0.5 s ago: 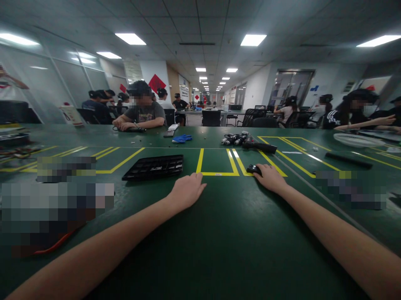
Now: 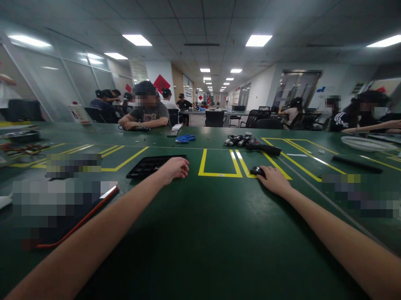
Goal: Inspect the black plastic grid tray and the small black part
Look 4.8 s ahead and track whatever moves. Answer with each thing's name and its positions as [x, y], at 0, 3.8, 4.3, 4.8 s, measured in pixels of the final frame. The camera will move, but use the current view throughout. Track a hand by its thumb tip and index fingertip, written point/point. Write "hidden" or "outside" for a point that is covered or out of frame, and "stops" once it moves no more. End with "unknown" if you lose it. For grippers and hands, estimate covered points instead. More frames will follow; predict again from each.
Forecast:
black plastic grid tray: [155, 167] hidden hidden [218, 184]
left hand: [185, 166]/[188, 168] [207, 193]/[208, 191] [200, 184]/[199, 184] [203, 184]/[199, 179]

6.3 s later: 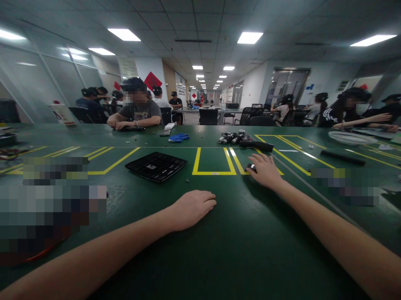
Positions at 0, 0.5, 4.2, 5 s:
black plastic grid tray: [156, 167] [156, 167] hidden [218, 198]
left hand: [212, 208]/[218, 206] [192, 180]/[189, 181] [201, 192]/[198, 196] [205, 203]/[203, 189]

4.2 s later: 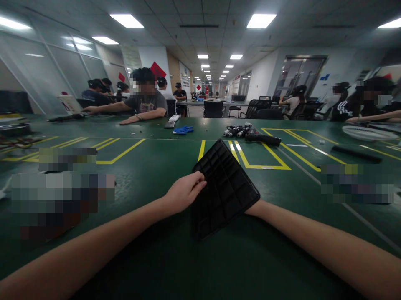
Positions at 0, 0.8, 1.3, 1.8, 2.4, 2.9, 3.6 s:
black plastic grid tray: hidden [222, 190] [166, 166] [157, 169] stops
left hand: [205, 184]/[202, 188] [208, 194]/[207, 181] [161, 168]/[155, 166] [166, 160]/[175, 155] [215, 224]/[227, 220] [199, 186]/[197, 188] [156, 171]/[152, 167]

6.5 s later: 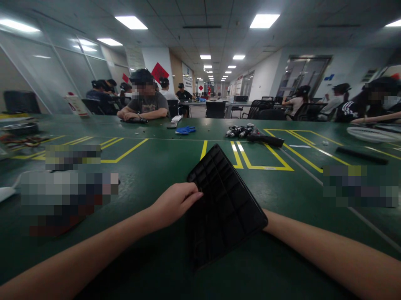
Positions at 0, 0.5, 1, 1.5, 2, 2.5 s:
black plastic grid tray: hidden hidden [212, 190] [169, 174] stops
left hand: [201, 195]/[195, 202] [191, 185]/[191, 182] [195, 190]/[193, 180] [164, 170]/[160, 166] [198, 200]/[211, 190] [215, 239]/[227, 234]

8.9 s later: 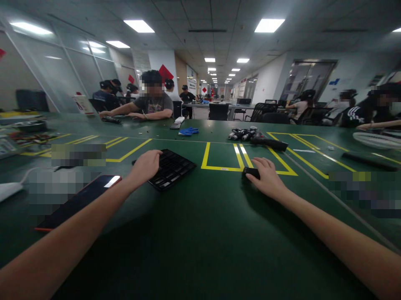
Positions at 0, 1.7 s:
left hand: [163, 158]/[165, 158] [164, 161]/[159, 164]

